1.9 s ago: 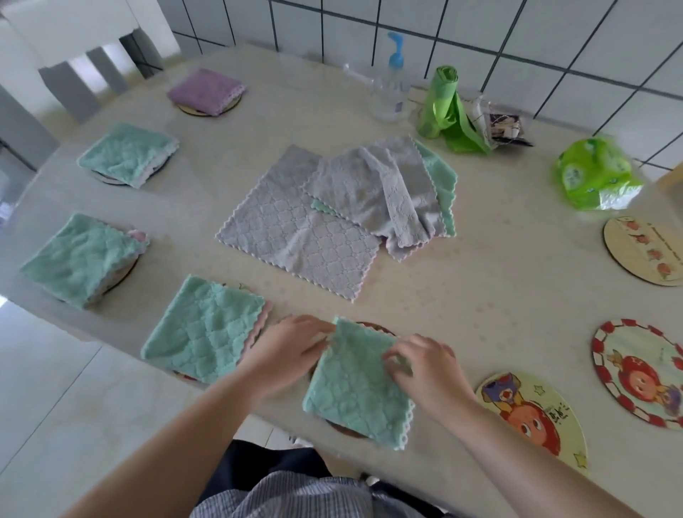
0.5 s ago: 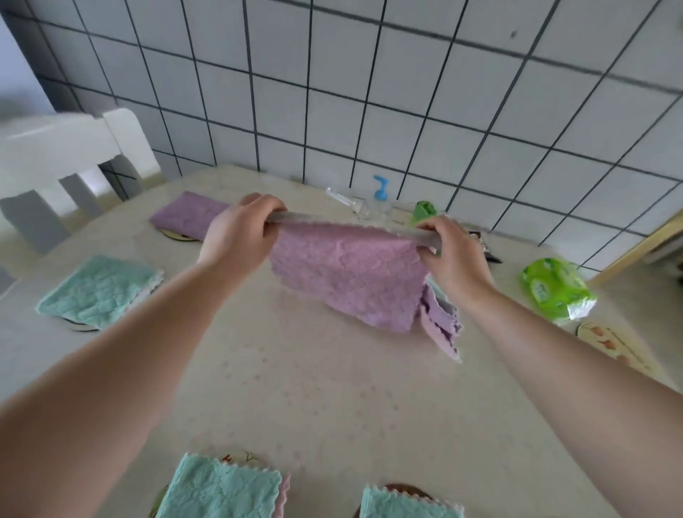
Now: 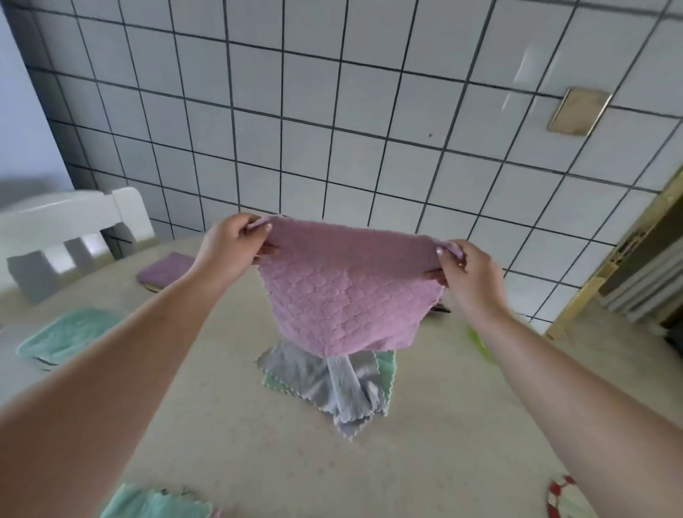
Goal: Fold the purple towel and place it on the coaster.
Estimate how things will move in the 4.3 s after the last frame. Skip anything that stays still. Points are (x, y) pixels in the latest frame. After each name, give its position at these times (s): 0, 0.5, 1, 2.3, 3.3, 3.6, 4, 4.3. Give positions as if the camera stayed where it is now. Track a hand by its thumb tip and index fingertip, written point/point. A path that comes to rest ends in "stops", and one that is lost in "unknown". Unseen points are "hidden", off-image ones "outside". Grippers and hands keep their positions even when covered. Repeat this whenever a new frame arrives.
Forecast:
purple towel with grey back: (347, 280) (528, 394) outside outside outside outside outside outside
left hand: (267, 225)/(272, 233) (389, 330)/(402, 327) outside (401, 471)/(400, 488) outside/(453, 514) outside outside outside
right hand: (441, 249)/(432, 256) (605, 350)/(588, 349) outside (553, 494)/outside outside (493, 484)/(479, 473) (473, 480)/(471, 478) (500, 471)/(503, 470)

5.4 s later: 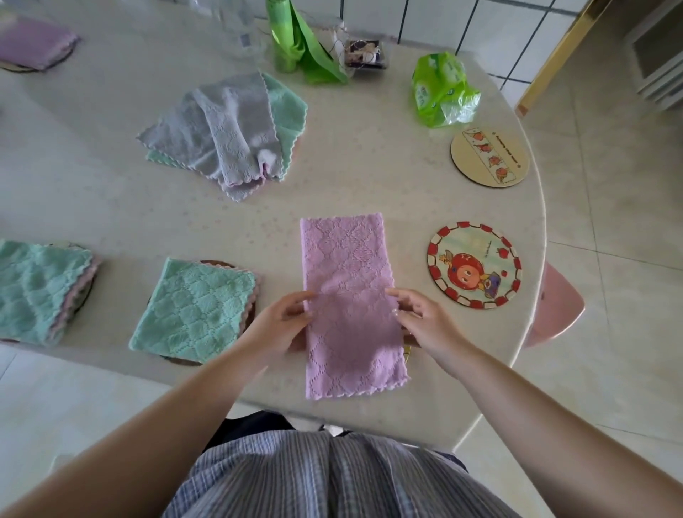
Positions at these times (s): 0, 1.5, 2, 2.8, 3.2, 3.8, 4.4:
purple towel with grey back: (350, 307) (348, 273) (348, 274) (348, 271) (352, 267) (360, 333) (359, 340)
left hand: (310, 313)/(319, 297) (315, 265)/(313, 227) (320, 260)/(313, 230) (321, 261)/(307, 227) (311, 261)/(325, 246) (321, 321)/(337, 298) (337, 344)/(344, 306)
right hand: (394, 310)/(381, 291) (370, 268)/(371, 230) (370, 261)/(374, 227) (381, 251)/(393, 223) (378, 256)/(389, 233) (387, 338)/(400, 319) (381, 345)/(376, 318)

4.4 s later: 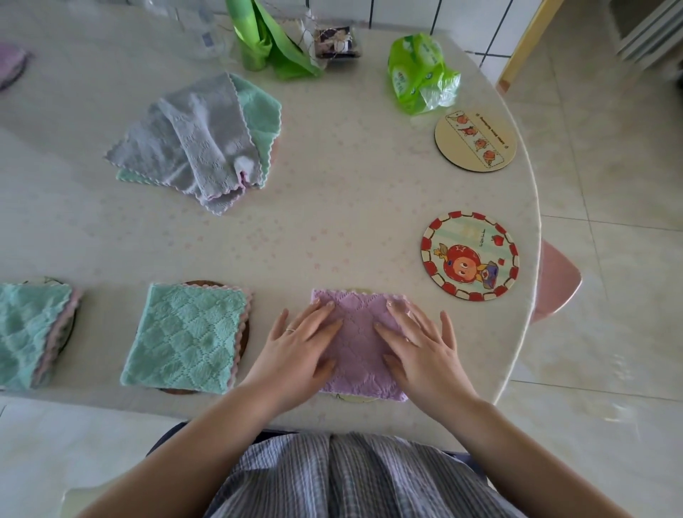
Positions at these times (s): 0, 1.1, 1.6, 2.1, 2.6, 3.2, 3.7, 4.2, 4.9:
purple towel with grey back: (192, 139) (162, 119) (131, 77) (47, 26) outside outside (275, 209) (292, 231) (295, 219)
left hand: (338, 356)/(341, 314) (212, 186)/(214, 171) (135, 49)/(125, 41) outside outside outside (185, 230)/(193, 232) (203, 220)/(206, 234) (219, 198)/(204, 190)
right hand: (383, 351)/(375, 323) (229, 189)/(224, 185) (161, 48)/(147, 45) outside outside outside (377, 221)/(388, 220) (372, 205)/(373, 206) (361, 189)/(370, 174)

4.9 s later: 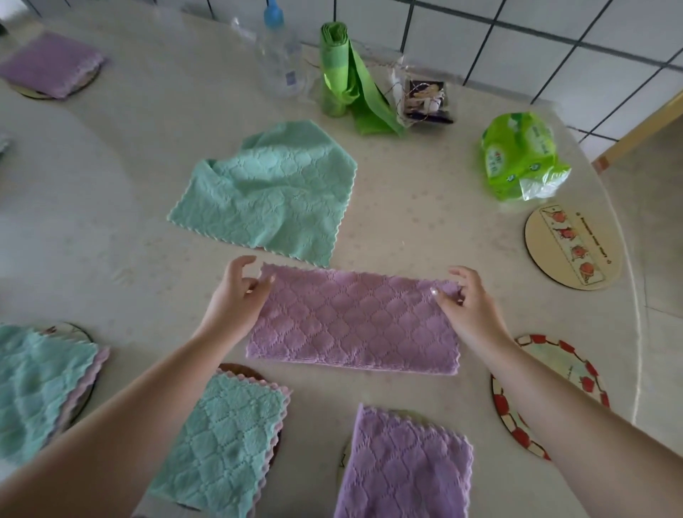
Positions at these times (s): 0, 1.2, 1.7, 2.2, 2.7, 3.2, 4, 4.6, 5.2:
purple towel with grey back: (355, 320) (360, 319) (352, 318) (359, 309) (403, 341) (401, 291) (401, 317) (404, 256) (405, 251)
left hand: (274, 274)/(258, 256) (353, 330)/(348, 284) (349, 371)/(354, 361) (321, 334)/(336, 326) (363, 308)/(354, 257) (357, 286)/(358, 251) (338, 327)/(361, 315) (360, 251)/(355, 216) (374, 257)/(375, 229)
right hand: (434, 288)/(445, 269) (375, 335)/(388, 296) (360, 275)/(355, 265) (380, 259)/(390, 261) (434, 301)/(420, 255) (433, 297)/(438, 258) (436, 355)/(414, 338) (434, 266)/(437, 288) (418, 260)/(426, 233)

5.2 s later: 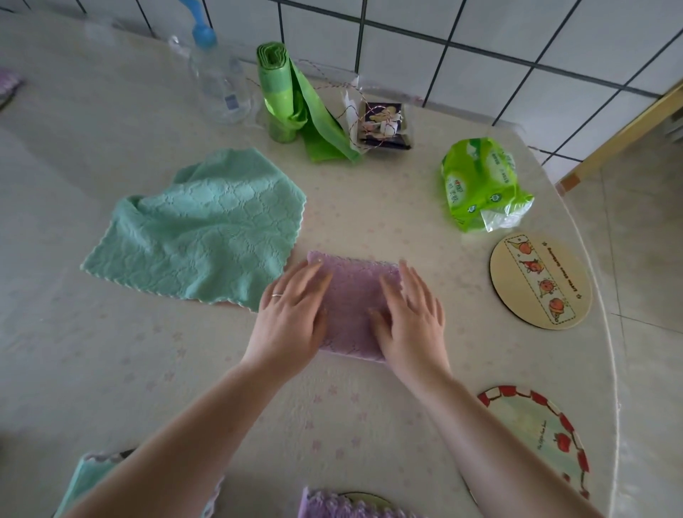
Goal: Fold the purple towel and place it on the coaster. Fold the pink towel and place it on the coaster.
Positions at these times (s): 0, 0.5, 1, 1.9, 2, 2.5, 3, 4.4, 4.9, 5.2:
purple towel with grey back: (350, 305) (352, 309) (397, 407) (523, 453) (524, 454) (521, 458) (501, 427) stops
pink towel with green back: (205, 232) (205, 232) (205, 232) (205, 232) (205, 232) (205, 232) (205, 232) (106, 181) (7, 84) (134, 248)
left hand: (321, 306)/(324, 272) (316, 314)/(308, 273) (347, 409)/(366, 378) (481, 451)/(493, 404) (487, 452)/(493, 398) (492, 467)/(496, 420) (181, 379)/(193, 363) outside outside outside
right hand: (372, 308)/(381, 273) (384, 322)/(403, 286) (438, 419)/(441, 404) (576, 488)/(571, 445) (575, 484)/(578, 442) (533, 473)/(543, 422) (259, 405)/(266, 364) (174, 69)/(203, 101) outside (217, 299)/(213, 303)

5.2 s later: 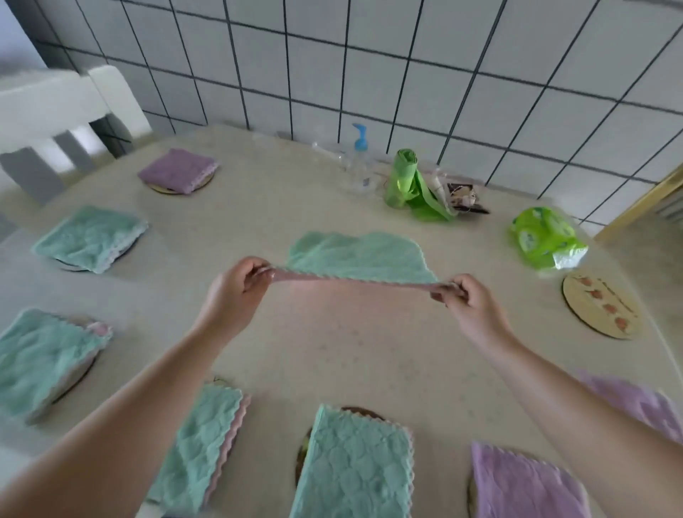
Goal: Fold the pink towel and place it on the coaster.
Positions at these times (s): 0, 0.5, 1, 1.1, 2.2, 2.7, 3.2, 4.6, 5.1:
pink towel with green back: (355, 265) (350, 341) (351, 332) (352, 332) (350, 329) (349, 330) (343, 330) (347, 345) (352, 314)
left hand: (272, 273)/(274, 274) (273, 335)/(273, 337) (286, 284)/(284, 289) (288, 283)/(284, 288) (296, 330)/(296, 305) (339, 327)/(331, 295) (344, 363)/(351, 359) (308, 346)/(315, 340) (311, 309)/(319, 295)
right hand: (436, 289)/(434, 291) (428, 359)/(434, 365) (419, 303)/(422, 307) (417, 300)/(419, 304) (410, 331)/(414, 304) (369, 331)/(380, 308) (352, 290)/(345, 291) (389, 357)/(379, 352) (383, 320)/(381, 329)

